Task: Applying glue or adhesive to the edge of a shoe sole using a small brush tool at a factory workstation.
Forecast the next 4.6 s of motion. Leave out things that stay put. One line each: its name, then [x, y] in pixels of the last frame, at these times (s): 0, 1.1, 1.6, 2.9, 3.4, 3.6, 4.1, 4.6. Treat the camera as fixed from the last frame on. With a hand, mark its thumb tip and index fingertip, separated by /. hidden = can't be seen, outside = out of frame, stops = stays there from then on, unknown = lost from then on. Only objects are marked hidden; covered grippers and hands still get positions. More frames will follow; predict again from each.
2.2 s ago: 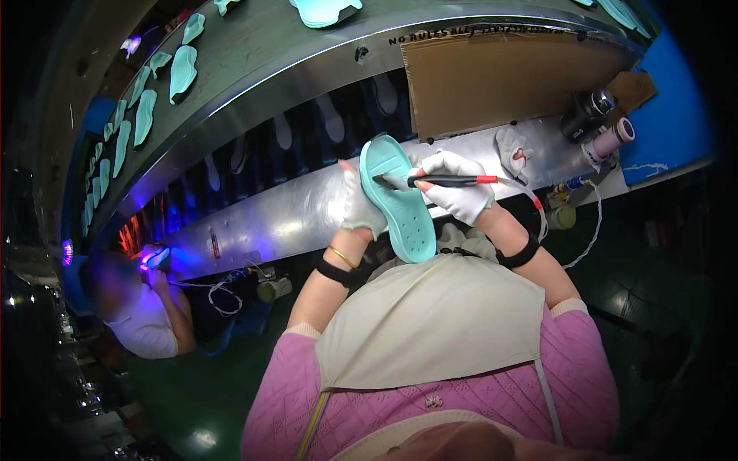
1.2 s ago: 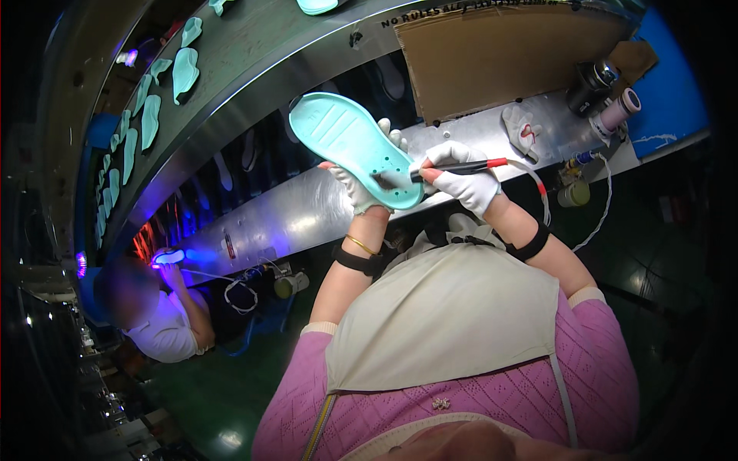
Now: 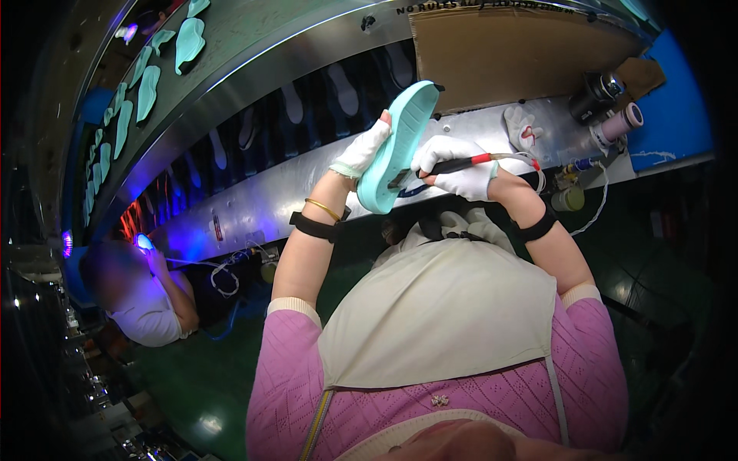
glue brush with black and red handle: [447, 167] [451, 132] [434, 175] [432, 176] [428, 176] [429, 179] [445, 159] [438, 148]
turquoise shoe sole: [398, 146] [410, 158] [378, 145] [374, 112] [401, 128] [406, 142] [397, 142] [388, 133]
left hand: [386, 117]/[408, 128] [368, 140]/[408, 130] [337, 136]/[376, 116] [324, 123]/[383, 104] [351, 114]/[391, 121] [364, 119]/[392, 129] [357, 121]/[392, 132] [346, 136]/[396, 126]
right hand: [429, 181]/[430, 173] [425, 134]/[428, 128] [411, 181]/[412, 171] [411, 184]/[410, 173] [408, 190]/[404, 175] [420, 199]/[409, 185] [428, 182]/[423, 166] [412, 154]/[418, 149]

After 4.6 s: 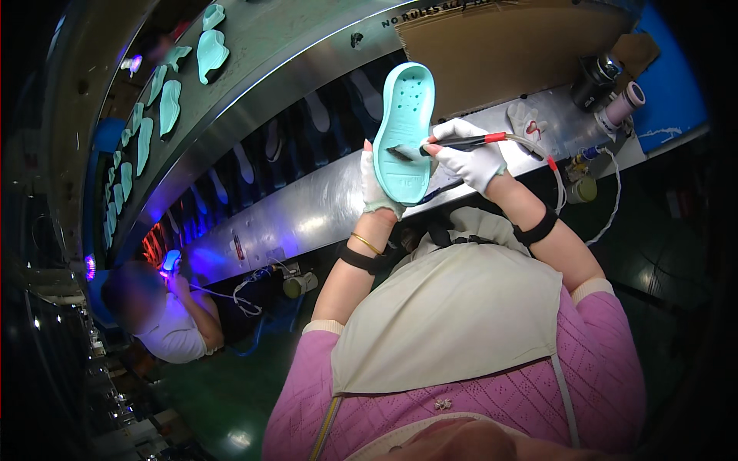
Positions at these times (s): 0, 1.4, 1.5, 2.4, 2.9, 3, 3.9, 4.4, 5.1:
glue brush with black and red handle: [452, 143] [459, 114] [453, 117] [476, 140] [471, 145] [474, 141] [426, 121] [419, 170] [438, 173]
turquoise shoe sole: [405, 134] [390, 143] [387, 141] [276, 9] stops
turquoise shoe sole: [211, 54] [211, 54] [211, 54] [211, 54] [215, 61] [197, 84] [402, 185] [385, 186] [366, 167]
left hand: [366, 140]/[411, 127] [354, 151]/[400, 141] [352, 151]/[395, 140] [238, 30]/[243, 25] [205, 88]/[200, 91] [156, 112]/[168, 107] [333, 155]/[380, 129] [321, 152]/[360, 127] [334, 180]/[381, 148]
right hand: [429, 150]/[434, 145] [443, 121]/[444, 109] [444, 124]/[441, 116] [457, 146]/[455, 134] [455, 151]/[453, 138] [458, 149]/[456, 137] [400, 130]/[402, 116] [397, 182]/[393, 170] [416, 185]/[417, 175]

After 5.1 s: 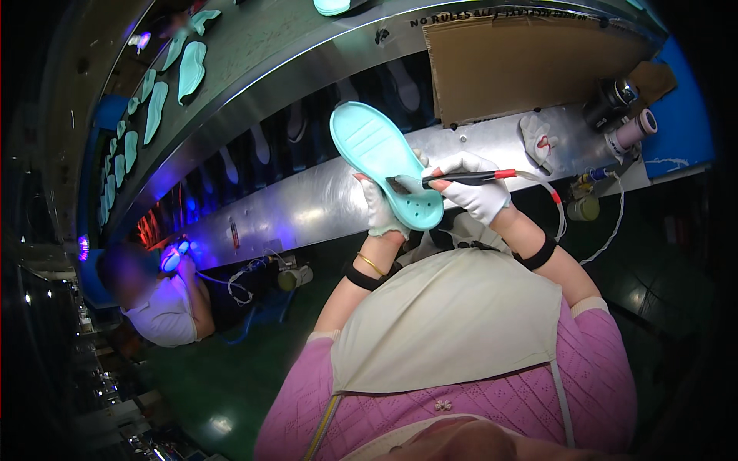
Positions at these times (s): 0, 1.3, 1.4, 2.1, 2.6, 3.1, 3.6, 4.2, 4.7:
glue brush with black and red handle: [457, 177] [451, 187] [444, 201] [451, 189] [464, 141] [453, 154] [442, 197] [461, 166] [445, 203]
turquoise shoe sole: [385, 164] [388, 146] [397, 153] [395, 162] [389, 176] [414, 177] [381, 162] [392, 146] [381, 129]
left hand: [351, 174]/[400, 146] [348, 149]/[407, 136] [357, 145]/[413, 142] [381, 135]/[401, 143] [366, 164]/[400, 148] [367, 158]/[407, 144] [338, 155]/[381, 130] [345, 165]/[393, 133] [332, 152]/[389, 120]
right hand: [434, 188]/[435, 177] [432, 202]/[430, 191] [432, 217]/[428, 209] [439, 200]/[436, 194] [440, 143]/[446, 134] [426, 161]/[430, 148] [420, 202]/[421, 191] [436, 175]/[438, 166] [421, 206]/[424, 196]

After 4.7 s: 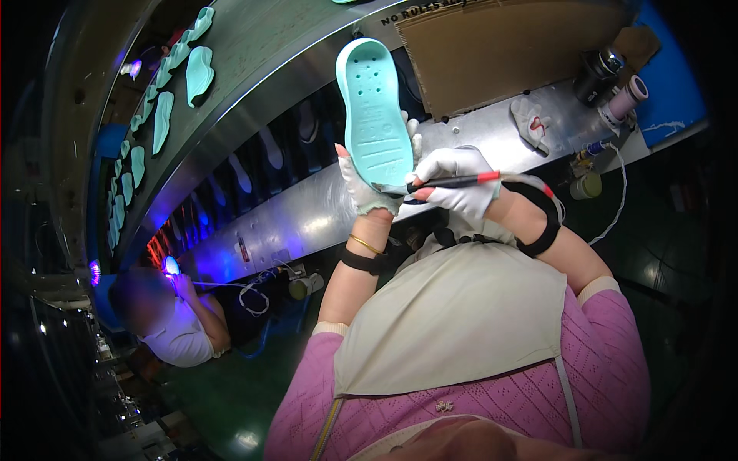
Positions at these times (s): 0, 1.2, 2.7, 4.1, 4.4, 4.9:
glue brush with black and red handle: [444, 182] [444, 164] [453, 94] [482, 142] [484, 144] [472, 129]
turquoise shoe sole: [375, 118] [408, 148] [402, 147] [254, 30] stops
turquoise shoe sole: [198, 74] [198, 74] [198, 74] [198, 74] [201, 64] [227, 188]
left hand: [331, 145]/[383, 112] [370, 129]/[402, 136] [363, 153]/[413, 138] [228, 55]/[221, 45] [202, 106]/[197, 99] [126, 210]/[147, 217]
right hand: [421, 187]/[423, 178] [439, 188]/[429, 175] [429, 100]/[433, 93] [463, 145]/[463, 134] [462, 150]/[463, 136] [448, 139]/[447, 128]

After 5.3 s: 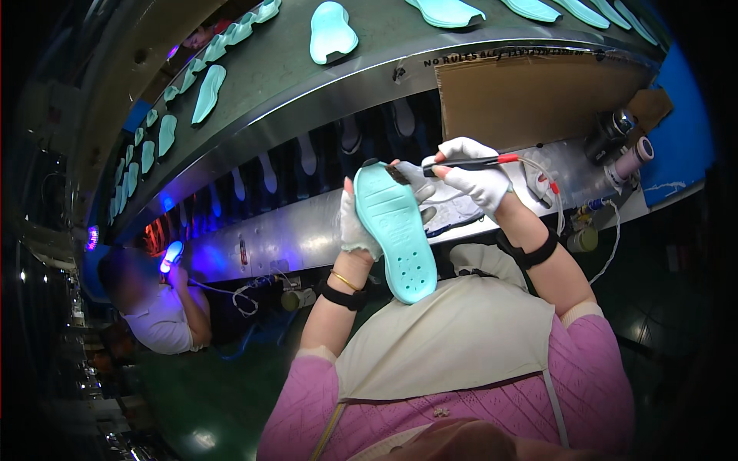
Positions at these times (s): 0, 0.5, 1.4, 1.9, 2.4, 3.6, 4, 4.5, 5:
glue brush with black and red handle: [459, 165] [436, 174] [448, 218] [448, 220] [446, 227] [463, 174] [457, 184] [448, 218] [453, 199]
turquoise shoe sole: [394, 230] [403, 211] [389, 210] [362, 188] [389, 188] [394, 218] [422, 216] [403, 198] [393, 172]
left hand: [344, 177]/[402, 163] [349, 173]/[385, 153] [355, 210]/[415, 195] [326, 202]/[383, 159] [352, 179]/[412, 171] [371, 195]/[407, 187] [378, 189]/[423, 178] [354, 179]/[401, 161] [354, 188]/[393, 156]
right hand: [438, 172]/[439, 160] [410, 182]/[412, 171] [429, 227]/[429, 216] [424, 226]/[428, 219] [432, 250]/[429, 239] [442, 176]/[447, 167] [434, 189]/[435, 175] [428, 223]/[429, 212] [428, 205]/[431, 197]

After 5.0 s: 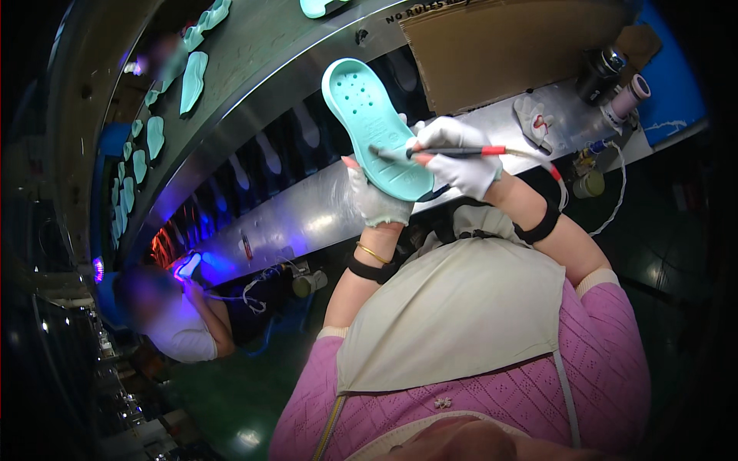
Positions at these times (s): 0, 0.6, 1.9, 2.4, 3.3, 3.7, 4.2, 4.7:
glue brush with black and red handle: [444, 151] [444, 168] [443, 162] [447, 162] [445, 90] [445, 114] [432, 166] [468, 139]
turquoise shoe sole: [375, 131] [370, 118] [402, 153] [385, 138] [390, 144] [381, 145] [357, 129] [256, 41]
left hand: [340, 157]/[376, 118] [328, 147]/[378, 111] [364, 135]/[393, 142] [349, 150]/[389, 134] [359, 160]/[400, 136] [346, 159]/[387, 141] [324, 147]/[361, 129] [217, 57]/[259, 24]
right hand: [419, 161]/[421, 152] [420, 180]/[420, 170] [439, 187]/[427, 177] [416, 174]/[418, 170] [419, 91]/[425, 83] [423, 119]/[423, 111] [420, 172]/[417, 171] [446, 148]/[446, 139]

